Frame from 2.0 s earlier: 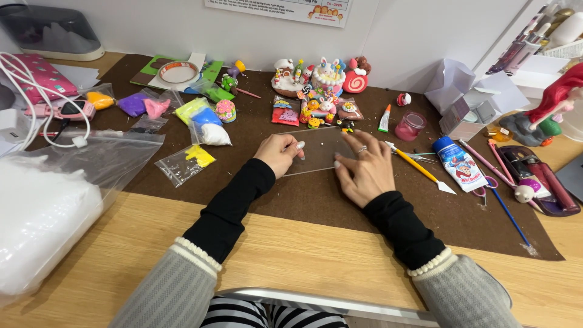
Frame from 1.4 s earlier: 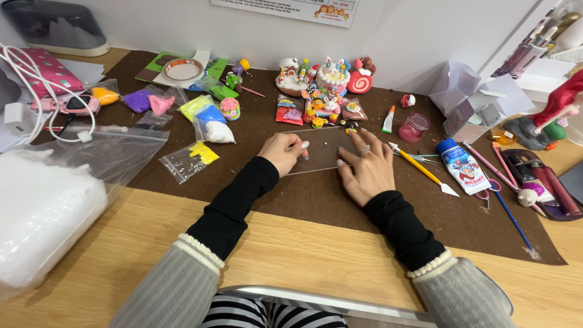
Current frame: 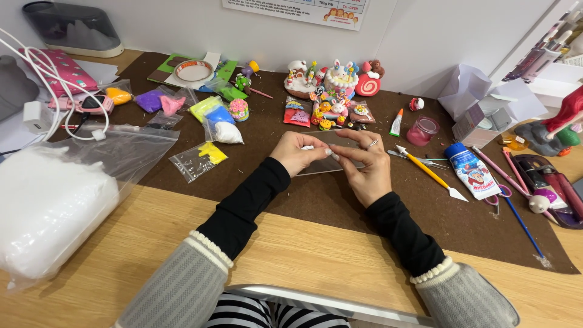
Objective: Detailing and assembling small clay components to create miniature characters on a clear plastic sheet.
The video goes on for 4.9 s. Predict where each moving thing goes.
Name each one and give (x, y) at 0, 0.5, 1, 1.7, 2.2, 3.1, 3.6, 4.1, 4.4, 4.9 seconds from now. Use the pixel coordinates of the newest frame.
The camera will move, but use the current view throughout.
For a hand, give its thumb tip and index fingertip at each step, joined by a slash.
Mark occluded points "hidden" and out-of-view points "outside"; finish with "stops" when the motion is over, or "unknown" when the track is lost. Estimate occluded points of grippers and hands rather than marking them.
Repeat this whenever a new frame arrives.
small lump of white clay: (308, 148) (310, 150) (312, 151) (309, 147) (315, 150) (307, 143) (308, 144) (318, 147) (320, 144) (323, 157)
left hand: (327, 154)/(330, 151) (325, 157)/(326, 154) (322, 147)/(325, 148) (308, 149)/(321, 138) (324, 139)/(325, 141) (312, 135)/(317, 134) (315, 138)/(319, 135) (321, 145)/(322, 143) (324, 140)/(322, 150) (331, 141)/(327, 160)
right hand: (334, 153)/(330, 146) (335, 156)/(333, 156) (349, 158)/(347, 155) (347, 163)/(345, 157) (346, 168)/(341, 157) (354, 171)/(339, 156) (358, 164)/(347, 143) (354, 169)/(343, 158) (355, 170)/(341, 158) (330, 161)/(328, 150)

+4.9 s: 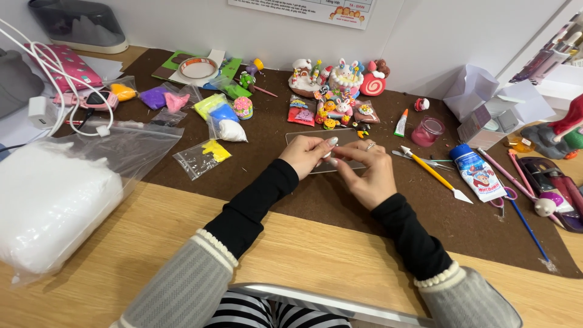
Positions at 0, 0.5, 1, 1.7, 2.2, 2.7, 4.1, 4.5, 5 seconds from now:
small lump of white clay: (327, 156) (330, 160) (331, 153) (311, 149) (317, 150) (320, 148) (307, 135) stops
left hand: (336, 140)/(331, 159) (338, 143)/(333, 165) (333, 154)/(336, 160) (320, 151)/(324, 151) (317, 150)/(320, 146) (323, 145)/(321, 143) (313, 133)/(316, 131) (315, 131)/(320, 131) (313, 136)/(318, 131)
right hand: (335, 160)/(333, 149) (338, 159)/(335, 156) (341, 156)/(337, 151) (342, 160)/(340, 158) (337, 168)/(334, 160) (337, 172)/(332, 160) (345, 166)/(339, 147) (345, 166)/(337, 151) (343, 169)/(335, 155)

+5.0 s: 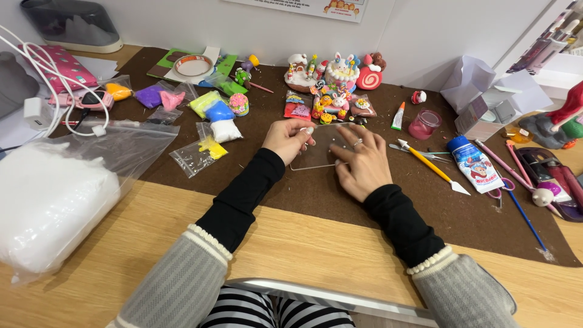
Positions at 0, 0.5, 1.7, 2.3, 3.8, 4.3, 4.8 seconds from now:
small lump of white clay: (307, 133) (312, 137) (325, 151) (310, 137) stops
left hand: (310, 132)/(314, 126) (318, 123)/(318, 138) (332, 139)/(328, 155) (313, 127)/(311, 140) (311, 131)/(315, 140) stops
right hand: (340, 164)/(332, 150) (337, 157)/(330, 146) (333, 152)/(332, 152) (335, 156)/(335, 155) (325, 170)/(320, 161) (329, 171)/(321, 158) (340, 165)/(331, 152)

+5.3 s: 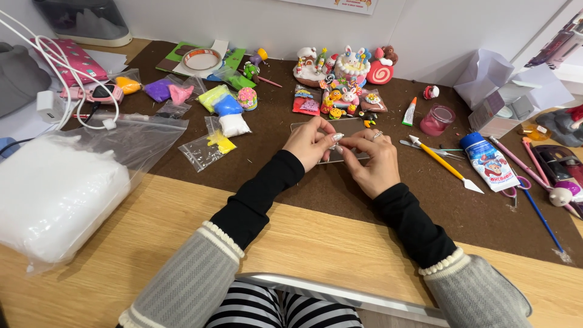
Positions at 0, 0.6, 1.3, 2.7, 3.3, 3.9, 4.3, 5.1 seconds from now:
left hand: (336, 137)/(335, 137) (328, 133)/(328, 132) (326, 134)/(326, 136) (328, 136)/(326, 145) (340, 138)/(334, 156) (339, 141)/(337, 153) (338, 143)/(338, 147) (331, 138)/(333, 143)
right hand: (339, 149)/(337, 144) (351, 149)/(351, 148) (348, 169)/(344, 155) (357, 169)/(346, 146) (341, 156)/(341, 154) (340, 156)/(343, 155) (341, 157)/(341, 156) (360, 168)/(355, 155)

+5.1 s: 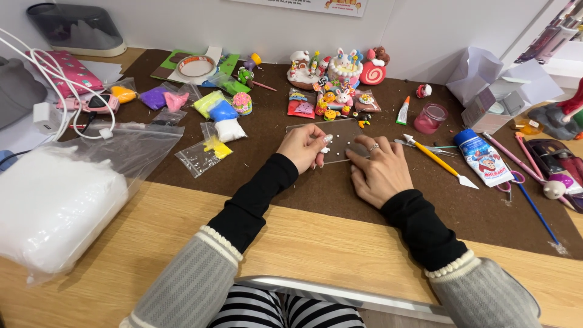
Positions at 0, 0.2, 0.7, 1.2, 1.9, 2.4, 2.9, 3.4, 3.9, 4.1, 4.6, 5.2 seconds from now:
right hand: (356, 169)/(351, 156) (359, 170)/(355, 155) (363, 171)/(355, 154) (359, 170)/(353, 156) (358, 171)/(351, 152) (370, 168)/(358, 152) (355, 155)/(351, 137) (332, 158)/(332, 157) (343, 155)/(344, 154) (342, 155)/(342, 153) (339, 157)/(340, 156) (353, 163)/(353, 160)

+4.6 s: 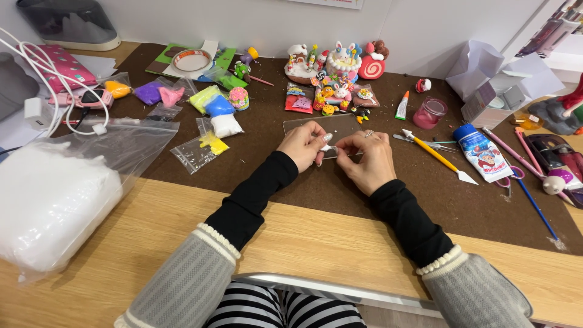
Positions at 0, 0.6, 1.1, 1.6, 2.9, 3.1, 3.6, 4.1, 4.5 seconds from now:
tiny white clay ball: (336, 149) hidden hidden hidden (357, 140) stops
right hand: (337, 152)/(338, 150) (351, 158)/(351, 154) (355, 163)/(349, 149) (356, 161)/(352, 148) (363, 161)/(355, 149) stops

